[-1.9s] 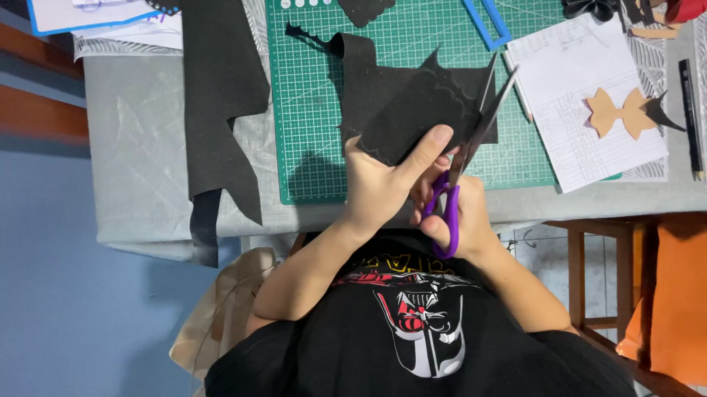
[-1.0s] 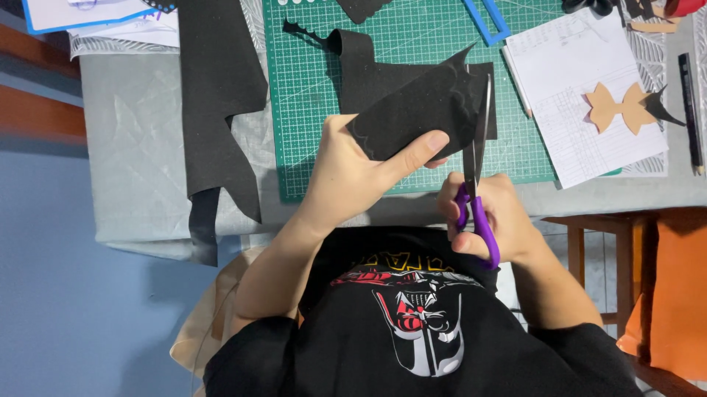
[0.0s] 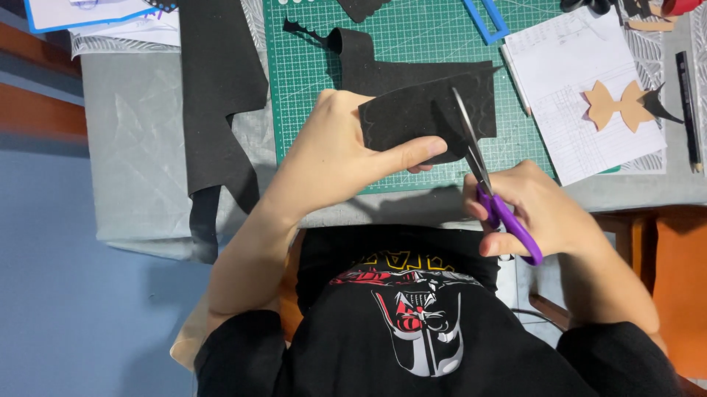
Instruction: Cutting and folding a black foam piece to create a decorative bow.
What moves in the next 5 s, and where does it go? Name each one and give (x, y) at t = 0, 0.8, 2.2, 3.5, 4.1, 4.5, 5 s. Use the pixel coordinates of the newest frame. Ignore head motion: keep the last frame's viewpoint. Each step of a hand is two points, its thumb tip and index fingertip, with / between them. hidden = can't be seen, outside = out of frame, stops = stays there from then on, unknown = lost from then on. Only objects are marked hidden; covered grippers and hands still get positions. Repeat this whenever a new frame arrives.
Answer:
purple-handled scissors: (482, 174) (492, 186) (475, 150) (489, 169) (496, 181) (492, 184) (477, 162)
small black foam piece with traced scalloped outline: (425, 116) (440, 107) (444, 122) (439, 102) (442, 94) (436, 101) (440, 128)
left hand: (435, 149)/(421, 150) (435, 144)/(402, 140) (452, 144)/(447, 143) (428, 121)/(424, 108) (433, 108)/(422, 102) (427, 118)/(414, 114) (438, 144)/(424, 145)
right hand: (477, 260)/(490, 224) (493, 261)/(522, 229) (457, 228)/(421, 182) (476, 249)/(492, 224) (489, 255)/(520, 228) (489, 257)/(510, 230) (471, 238)/(449, 211)

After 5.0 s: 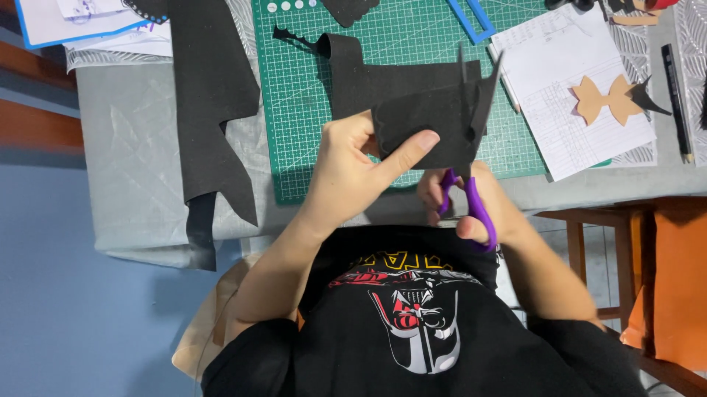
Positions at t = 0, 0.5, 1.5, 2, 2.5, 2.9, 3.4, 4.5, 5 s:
purple-handled scissors: (467, 160) (470, 148) (469, 155) (481, 167) (496, 178) (494, 187) (468, 175) (466, 156) (463, 157)
small black foam piece with traced scalloped outline: (429, 127) (447, 126) (433, 126) (422, 126) (420, 121) (411, 126) (422, 157) (460, 159) (456, 159)
left hand: (427, 143)/(413, 144) (440, 139)/(432, 126) (424, 129)/(420, 148) (416, 116)/(395, 159) (413, 120)/(396, 138) (410, 124)/(406, 129) (437, 150)/(417, 171) (451, 144)/(446, 147) (442, 141)/(438, 144)
right hand: (462, 235)/(442, 209) (465, 234)/(416, 196) (451, 233)/(444, 210) (470, 241)/(482, 221) (490, 252)/(518, 226) (489, 257)/(527, 232) (468, 253)/(457, 222) (460, 227)/(420, 206) (453, 223)/(421, 209)

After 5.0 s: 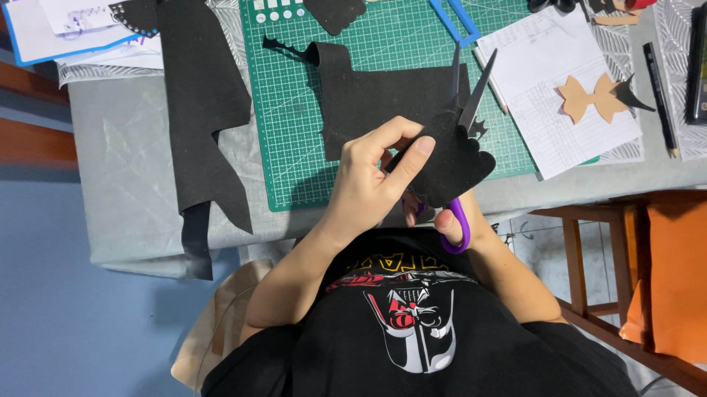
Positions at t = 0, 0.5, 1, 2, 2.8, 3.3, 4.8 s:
purple-handled scissors: (452, 157) (455, 165) (460, 169) (450, 162) (452, 166) (461, 174) (494, 200)
small black foam piece with traced scalloped outline: (444, 159) (437, 159) (426, 160) (417, 140) (412, 146) (409, 142) (417, 152)
left hand: (430, 141)/(427, 145) (423, 142)/(423, 155) (414, 139)/(416, 152) (445, 147)/(417, 191) (423, 148)/(415, 161) (431, 138)/(376, 184) (428, 163)/(415, 170)
right hand: (444, 222)/(413, 210) (443, 232)/(425, 217) (444, 233)/(454, 223) (421, 219)/(417, 207) (427, 229)/(417, 211) (442, 243)/(443, 223) (487, 271)/(518, 250)

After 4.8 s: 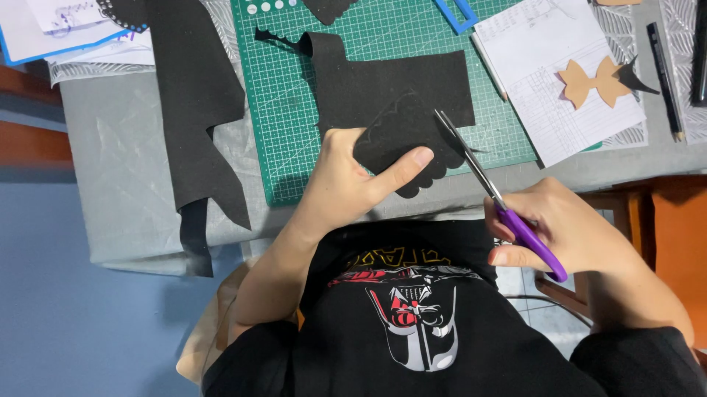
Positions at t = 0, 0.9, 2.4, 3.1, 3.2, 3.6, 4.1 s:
purple-handled scissors: (494, 194) (499, 201) (446, 180) (526, 115) (522, 110) (539, 121) (526, 125)
small black foam piece with traced scalloped outline: (411, 148) (421, 156) (351, 140) (407, 144) (408, 145) (411, 152) (410, 134)
left hand: (422, 159)/(409, 167) (433, 171)/(423, 178) (363, 152)/(355, 148) (416, 157)/(402, 163) (415, 158)/(402, 161) (438, 173)/(437, 116) (432, 145)/(428, 128)
right hand: (487, 268)/(519, 245) (492, 274)/(526, 250) (430, 213)/(444, 179) (459, 151)/(480, 150) (450, 145)/(479, 145) (449, 144)/(487, 152) (453, 153)/(475, 154)

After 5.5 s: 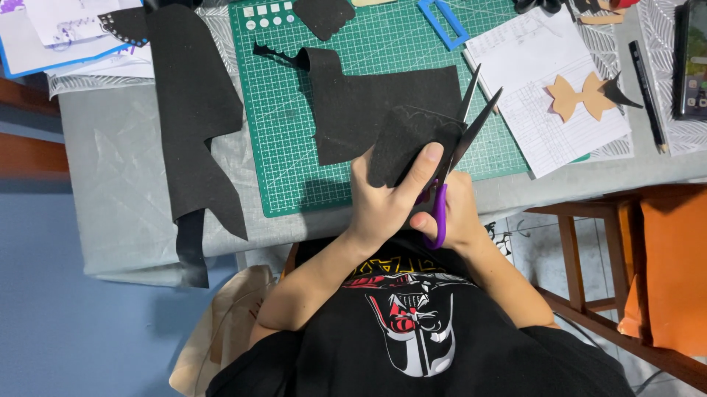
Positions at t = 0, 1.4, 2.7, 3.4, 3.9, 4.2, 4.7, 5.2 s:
purple-handled scissors: (446, 165) (451, 167) (461, 165) (468, 179) (471, 179) (476, 180) (487, 188) (488, 188)
small black foam piece with traced scalloped outline: (414, 148) (418, 148) (418, 137) (413, 131) (418, 130) (421, 127) (427, 124) (434, 122)
left hand: (451, 175)/(439, 145) (439, 156)/(434, 165) (446, 149)/(440, 183) (441, 151)/(426, 184) (444, 153)/(427, 183) (436, 160)/(425, 159) (433, 161)/(417, 160) (432, 158)/(415, 153)
right hand: (409, 219)/(421, 206) (418, 228)/(424, 203) (423, 242)/(427, 199) (443, 254)/(454, 225) (459, 255)/(463, 213) (463, 255)/(476, 222) (482, 260)/(505, 227) (491, 260)/(522, 230)

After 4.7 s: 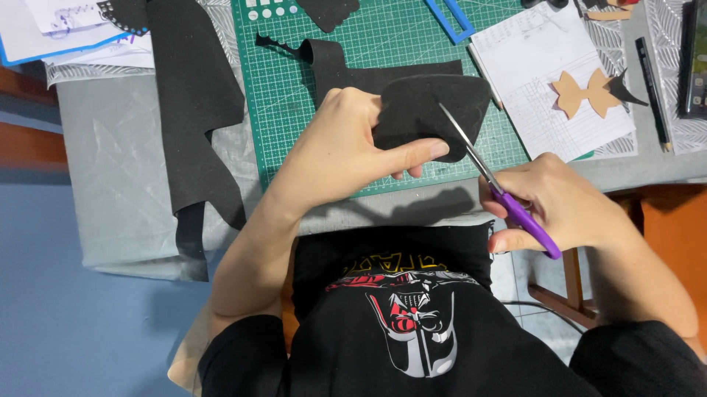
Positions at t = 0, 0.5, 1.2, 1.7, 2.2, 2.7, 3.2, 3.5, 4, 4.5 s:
purple-handled scissors: (492, 182) (492, 182) (475, 169) (465, 142) (465, 144) (470, 150) (476, 162) (482, 167) (498, 174) (495, 176)
left hand: (437, 154)/(421, 153) (436, 151)/(418, 146) (455, 149)/(437, 178) (456, 130)/(445, 141) (453, 141)/(447, 140) (455, 138)/(444, 143) (442, 128)/(421, 153) (441, 123)/(396, 170) (436, 125)/(436, 115) (436, 133)/(435, 119)
right hand: (485, 255)/(509, 222) (495, 256)/(526, 225) (473, 248)/(464, 212) (444, 232)/(414, 194) (435, 223)/(409, 155) (444, 231)/(436, 203) (451, 243)/(460, 216) (467, 246)/(482, 223) (492, 254)/(526, 226) (495, 256)/(516, 225)

